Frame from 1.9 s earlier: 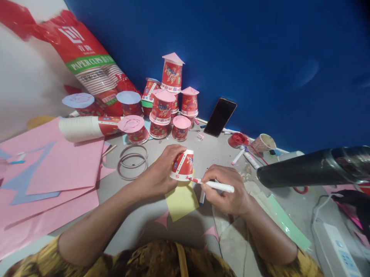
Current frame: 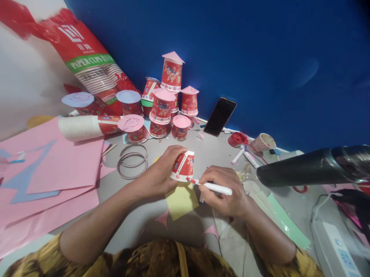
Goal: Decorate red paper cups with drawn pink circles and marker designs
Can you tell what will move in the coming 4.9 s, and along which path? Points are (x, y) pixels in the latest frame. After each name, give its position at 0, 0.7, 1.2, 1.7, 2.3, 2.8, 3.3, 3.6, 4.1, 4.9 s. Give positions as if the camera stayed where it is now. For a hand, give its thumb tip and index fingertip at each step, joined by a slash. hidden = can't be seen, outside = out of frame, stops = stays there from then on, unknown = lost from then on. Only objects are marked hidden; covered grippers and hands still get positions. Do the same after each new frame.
red paper cup with white rim: (183, 167) (187, 159) (186, 161) (180, 156) (181, 156) (180, 156) (180, 156) (180, 156) (180, 157) (181, 159)
white marker with red tip: (210, 186) (209, 172) (205, 174) (227, 156) (249, 144) (263, 140) (254, 142) (236, 148) (213, 176) (211, 176)
left hand: (184, 178)/(192, 154) (184, 175)/(185, 145) (183, 178)/(186, 145) (175, 166)/(178, 140) (173, 168)/(180, 140) (177, 167)/(179, 140) (175, 168)/(179, 141) (171, 169)/(179, 141) (176, 170)/(181, 142) (179, 171)/(183, 144)
right hand: (203, 184)/(201, 189) (199, 176)/(198, 173) (198, 176)/(195, 174) (233, 161)/(218, 148) (247, 139)/(242, 141) (262, 133)/(257, 138) (264, 132)/(255, 138) (237, 144)/(235, 150) (204, 174)/(202, 174) (202, 174)/(199, 177)

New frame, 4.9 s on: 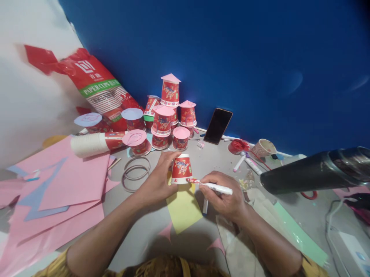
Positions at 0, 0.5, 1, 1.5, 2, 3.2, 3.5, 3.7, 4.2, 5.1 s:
white marker with red tip: (210, 185) (209, 188) (212, 186) (212, 186) (212, 187) (213, 187) (211, 187) (218, 183) (213, 188) (222, 176)
right hand: (201, 184)/(200, 187) (199, 187)/(198, 189) (204, 183)/(203, 187) (204, 183)/(202, 187) (203, 184)/(202, 189) (204, 184)/(203, 189) (204, 184)/(203, 190) (210, 180)/(209, 186) (204, 184)/(203, 190) (215, 174)/(214, 179)

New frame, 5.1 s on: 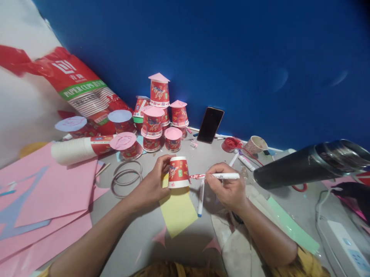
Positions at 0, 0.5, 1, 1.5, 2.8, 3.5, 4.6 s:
white marker with red tip: (214, 176) (208, 186) (206, 187) (208, 184) (207, 186) (205, 187) (209, 183)
right hand: (207, 174)/(206, 179) (200, 182)/(199, 189) (198, 185)/(197, 191) (201, 181)/(201, 189) (201, 183)/(200, 190) (199, 184)/(199, 191) (202, 181)/(201, 187)

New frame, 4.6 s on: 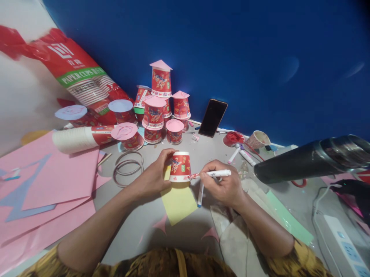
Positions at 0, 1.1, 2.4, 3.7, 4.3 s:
red paper cup with white rim: (180, 167) (180, 167) (180, 165) (179, 161) (180, 159)
white marker with red tip: (210, 175) (215, 172) (209, 178) (246, 147) (243, 146)
left hand: (183, 183)/(179, 155) (180, 183)/(179, 154) (178, 178)/(177, 147) (180, 169)/(174, 144) (180, 167)/(173, 143)
right hand: (203, 172)/(202, 178) (206, 170)/(205, 174) (197, 174)/(194, 169) (242, 153)/(241, 146) (239, 151)/(239, 150)

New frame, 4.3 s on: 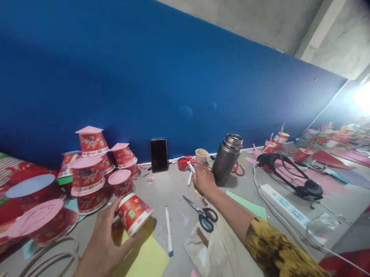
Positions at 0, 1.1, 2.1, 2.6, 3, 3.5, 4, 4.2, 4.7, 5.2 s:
red paper cup with white rim: (135, 213) (136, 208) (131, 213) (132, 210) (134, 216) (140, 216) (145, 218) (137, 220) (143, 229) (143, 229)
white marker with blue end: (169, 230) (169, 230) (174, 210) (178, 197) (155, 197) (163, 208) (160, 218) (168, 206) (158, 229) (156, 234)
left hand: (135, 223)/(122, 198) (138, 229)/(123, 199) (129, 226)/(118, 198) (130, 229)/(122, 198) (124, 244)/(126, 197) (136, 242)/(134, 199) (143, 241)/(142, 199) (133, 243)/(135, 200) (137, 255)/(142, 207) (137, 256)/(143, 207)
right hand: (194, 173)/(195, 172) (188, 184)/(187, 185) unknown

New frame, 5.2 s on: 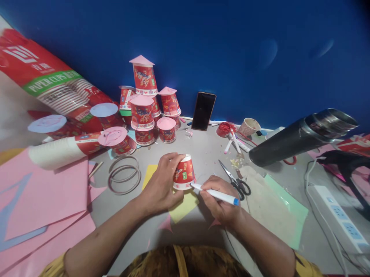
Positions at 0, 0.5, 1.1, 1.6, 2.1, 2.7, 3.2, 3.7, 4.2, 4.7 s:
right hand: (203, 190)/(200, 193) (203, 189)/(200, 194) (203, 188)/(201, 193) (199, 192)/(197, 195) (200, 190)/(198, 195) (200, 194)/(198, 197) stops

